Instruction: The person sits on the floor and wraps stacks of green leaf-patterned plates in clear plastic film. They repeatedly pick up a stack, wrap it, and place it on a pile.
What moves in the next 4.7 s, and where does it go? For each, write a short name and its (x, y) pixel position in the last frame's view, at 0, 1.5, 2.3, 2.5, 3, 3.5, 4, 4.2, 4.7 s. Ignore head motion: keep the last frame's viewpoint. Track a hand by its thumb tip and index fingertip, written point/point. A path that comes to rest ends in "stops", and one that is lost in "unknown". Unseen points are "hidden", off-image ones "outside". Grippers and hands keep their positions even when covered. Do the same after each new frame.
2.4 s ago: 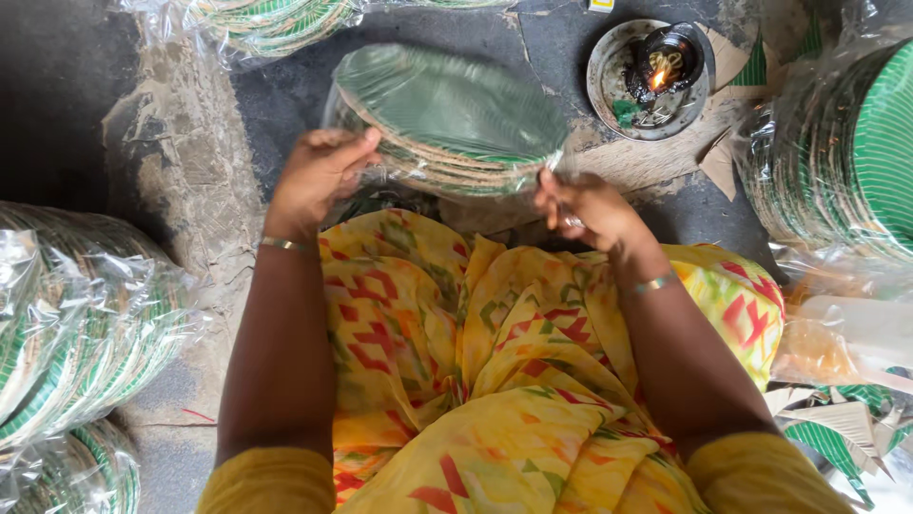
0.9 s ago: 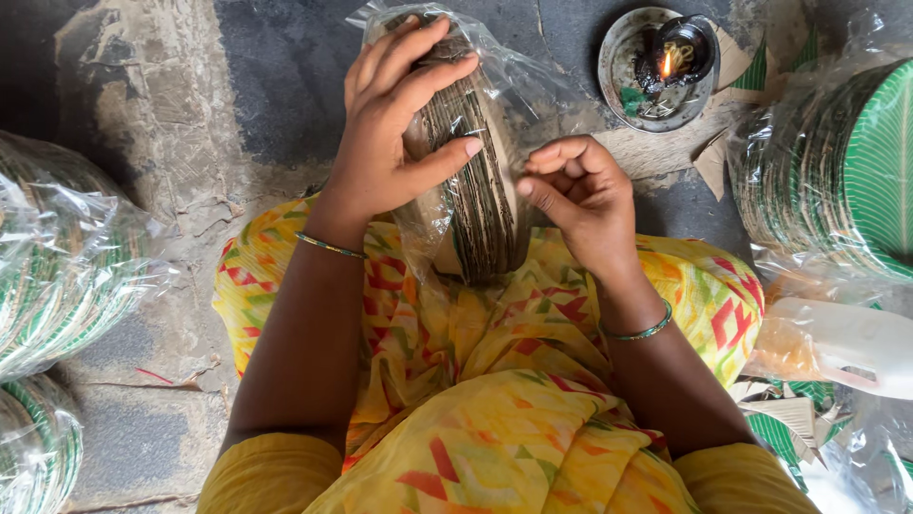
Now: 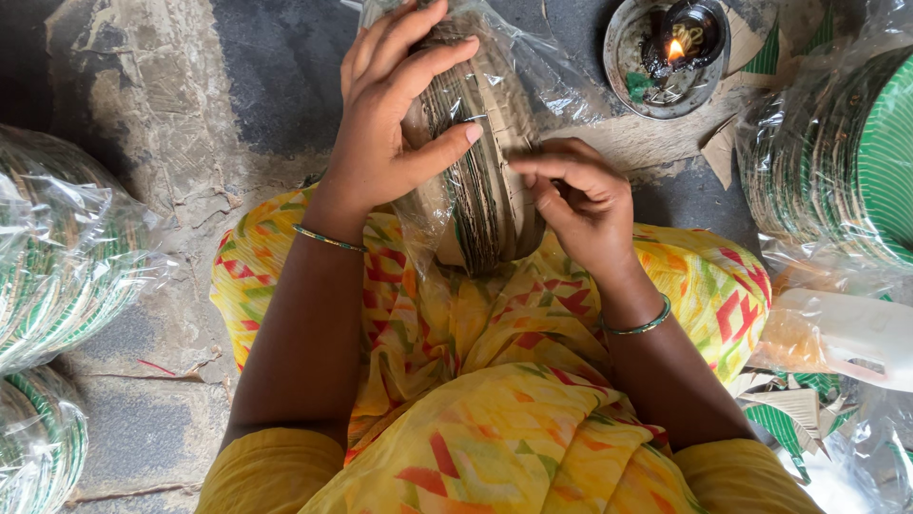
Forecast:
plastic-wrapped stack of green plates: (468, 143) (471, 144) (482, 142) (482, 140) (486, 142) (481, 136) (450, 175) (443, 171) (491, 53)
left hand: (474, 130)/(468, 51) (466, 124)/(458, 43) (465, 119)/(458, 40) (462, 116)/(458, 39) (463, 120)/(460, 43) (469, 125)/(451, 35) (427, 68)/(408, 57) (380, 43)/(379, 54) (375, 123)/(345, 126)
right hand: (530, 180)/(520, 160) (516, 185)/(521, 159) (504, 199)/(507, 173) (498, 193)/(507, 169) (506, 189)/(493, 188) (486, 218)/(499, 182) (471, 254)/(517, 164) (474, 248)/(496, 186) (498, 176)/(503, 166)

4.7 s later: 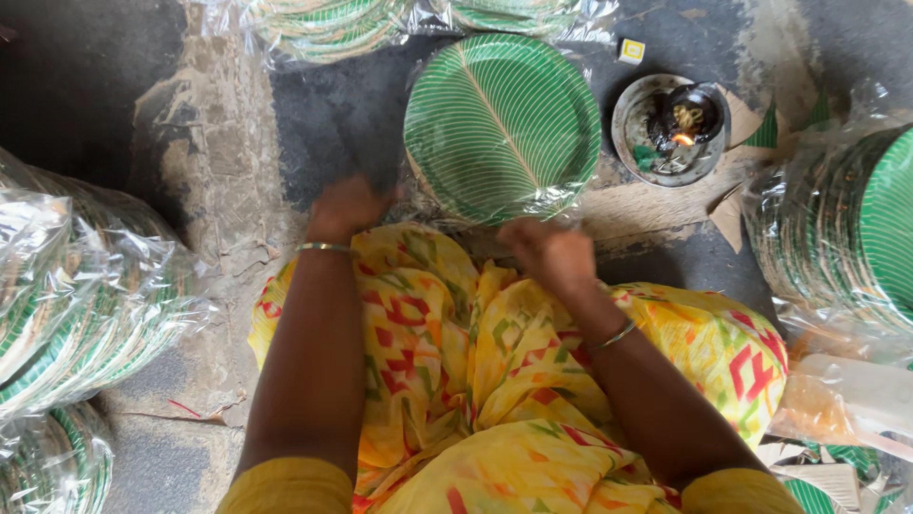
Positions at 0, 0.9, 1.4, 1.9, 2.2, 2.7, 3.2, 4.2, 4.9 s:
plastic-wrapped stack of green plates: (502, 128) (505, 143) (599, 287) (535, 259) (621, 45) (583, 214) (618, 230) (705, 252) (615, 209)
left hand: (399, 188)/(371, 191) (431, 180)/(433, 191) (381, 218)/(362, 220) (384, 93)/(396, 87) (422, 86)/(440, 63) (509, 94)/(502, 92) (557, 105)/(538, 111) (529, 101)/(515, 103) (497, 177)/(461, 158)
right hand: (512, 235)/(516, 225) (573, 204)/(563, 223) (746, 261)/(725, 214) (650, 150)/(640, 147) (634, 159)/(619, 156) (645, 172)/(642, 172) (667, 176)/(686, 182) (660, 175)/(656, 172) (658, 162)/(652, 165)

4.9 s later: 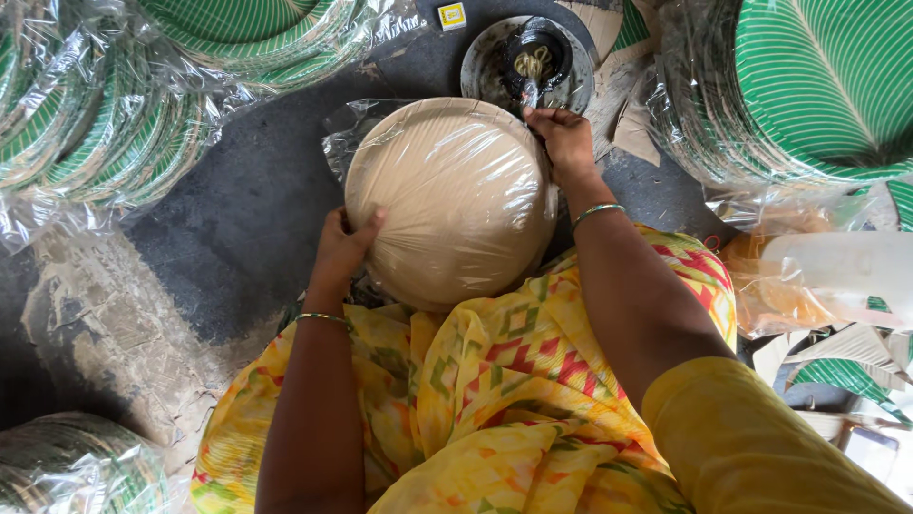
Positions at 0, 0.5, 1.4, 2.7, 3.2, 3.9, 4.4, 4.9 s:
plastic-wrapped stack of green plates: (449, 203) (363, 232) outside outside stops
plastic-wrapped stack of green plates: (827, 79) (827, 79) (827, 79) (635, 177) (376, 224) (389, 171) (377, 174) (428, 296)
left hand: (381, 211)/(356, 207) (357, 274)/(282, 210) (322, 207)/(296, 176) (409, 257)/(366, 169) (214, 215)/(230, 214) (350, 221)/(320, 248) (336, 246)/(351, 258) (234, 338)/(220, 343)
right hand: (527, 111)/(527, 115) (465, 212)/(437, 157) (359, 23)/outside outside (482, 105)/(461, 122) (434, 200)/(474, 189) (465, 195)/(467, 210) (585, 219)/(574, 205)

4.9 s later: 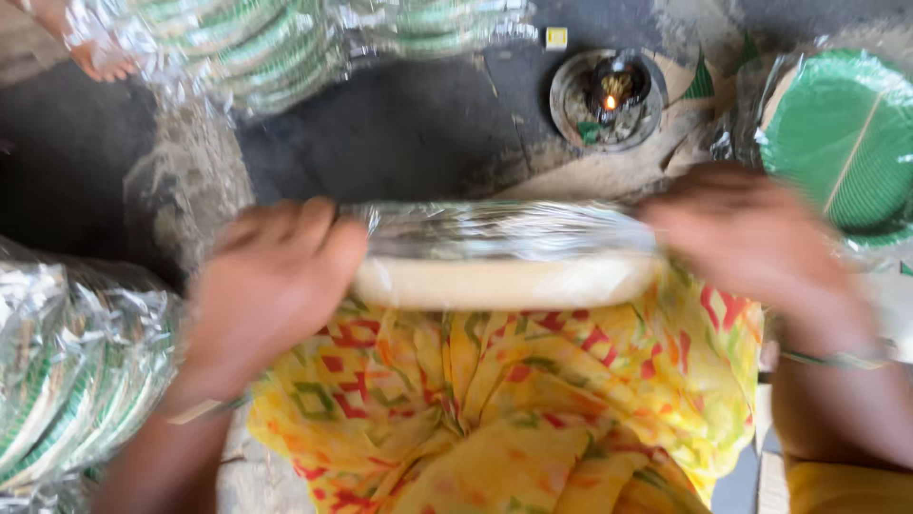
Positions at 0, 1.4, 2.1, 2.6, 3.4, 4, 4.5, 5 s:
plastic-wrapped stack of green plates: (502, 257) (542, 180) (508, 195) (510, 199) (551, 176) (472, 135) outside outside
left hand: (355, 228)/(341, 229) (497, 72)/(489, 80) (444, 101)/(449, 93) (392, 99)/(390, 121) (479, 183)/(446, 172) (450, 208)/(419, 141) (438, 132)/(467, 95) (469, 158)/(469, 114)
right hand: (680, 226)/(666, 212) (633, 116)/(650, 112) (526, 130)/(505, 119) (536, 116)/(530, 112) (629, 118)/(626, 123) (624, 111)/(617, 72) outside outside

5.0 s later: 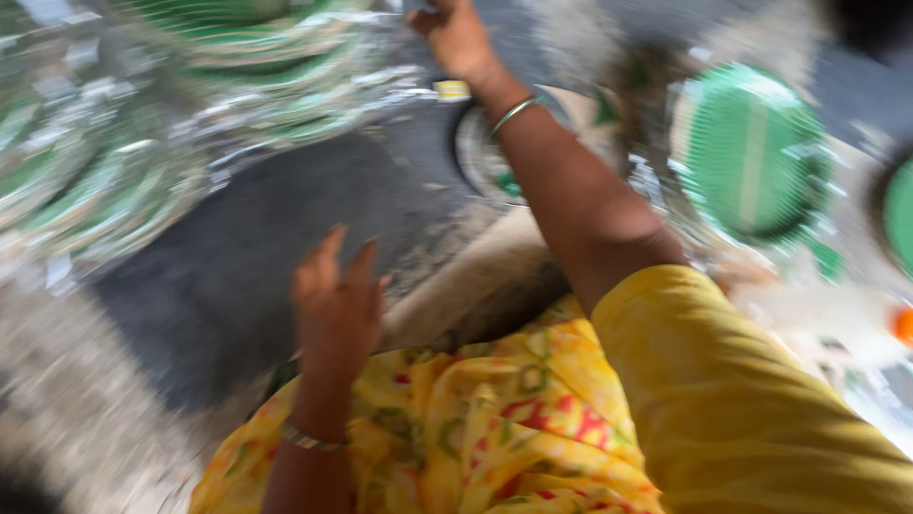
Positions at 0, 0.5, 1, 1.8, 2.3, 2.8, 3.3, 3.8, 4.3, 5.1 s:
plastic-wrapped stack of green plates: (749, 154) (772, 158) (681, 212) (367, 258) (361, 223) (367, 226) (481, 431) (437, 366) (404, 276) (468, 253)
left hand: (383, 284)/(368, 244) (405, 304)/(399, 274) (452, 286)/(420, 222) (258, 347)/(271, 330) (318, 283)/(244, 299) (331, 306)/(336, 309) outside (204, 386)/(195, 397) (270, 225)/(266, 205) (392, 158)/(384, 169)
right hand: (412, 17)/outside (722, 97)/(727, 115) outside (536, 238)/(528, 232) (428, 253)/(454, 223) (469, 249)/(472, 266) (647, 342)/(621, 315) (605, 242)/(583, 237) (506, 206)/(499, 209) (541, 167)/(561, 162)

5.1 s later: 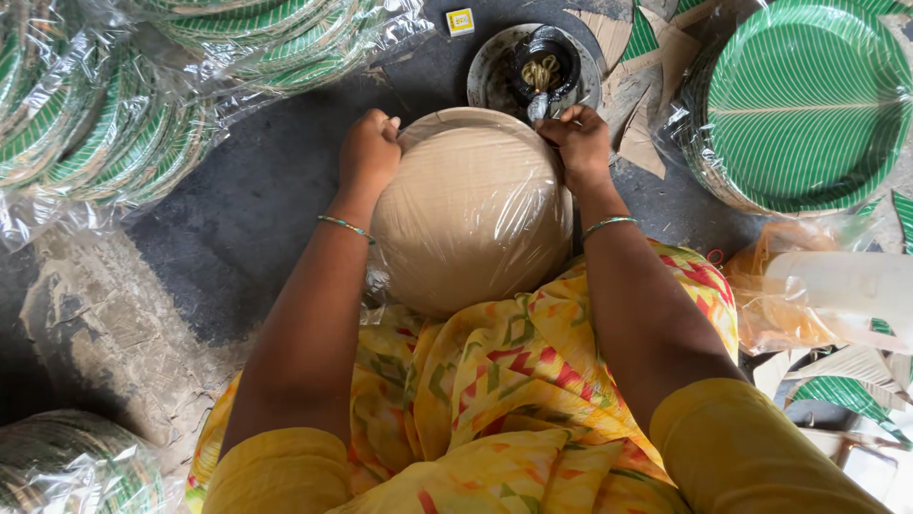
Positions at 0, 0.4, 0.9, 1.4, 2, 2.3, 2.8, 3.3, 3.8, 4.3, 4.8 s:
plastic-wrapped stack of green plates: (471, 211) (436, 238) (417, 291) (482, 214) (468, 210) (434, 228) (421, 249) (291, 176) outside (219, 6) (219, 6)
plastic-wrapped stack of green plates: (805, 107) (805, 107) (805, 107) (805, 107) (805, 107) (805, 107) (805, 107) (805, 107) (805, 107) (805, 107) (781, 75)
left hand: (395, 121)/(389, 132) (352, 135)/(354, 130) (337, 207)/(349, 202) (407, 245)/(385, 234) (399, 234)/(376, 229) (358, 232)/(334, 209) (355, 274)/(322, 212) (405, 253)/(385, 236) (326, 235)/(314, 196) (360, 240)/(341, 197) (418, 277)/(415, 242)
right hand: (544, 124)/(563, 118) (510, 202)/(499, 170) (386, 233)/(386, 223) (559, 124)/(551, 129) (544, 114)/(543, 120) (523, 158)/(524, 149) (521, 207)/(502, 206) (521, 156)/(478, 157) outside (550, 44)/outside (774, 86)/(791, 74)

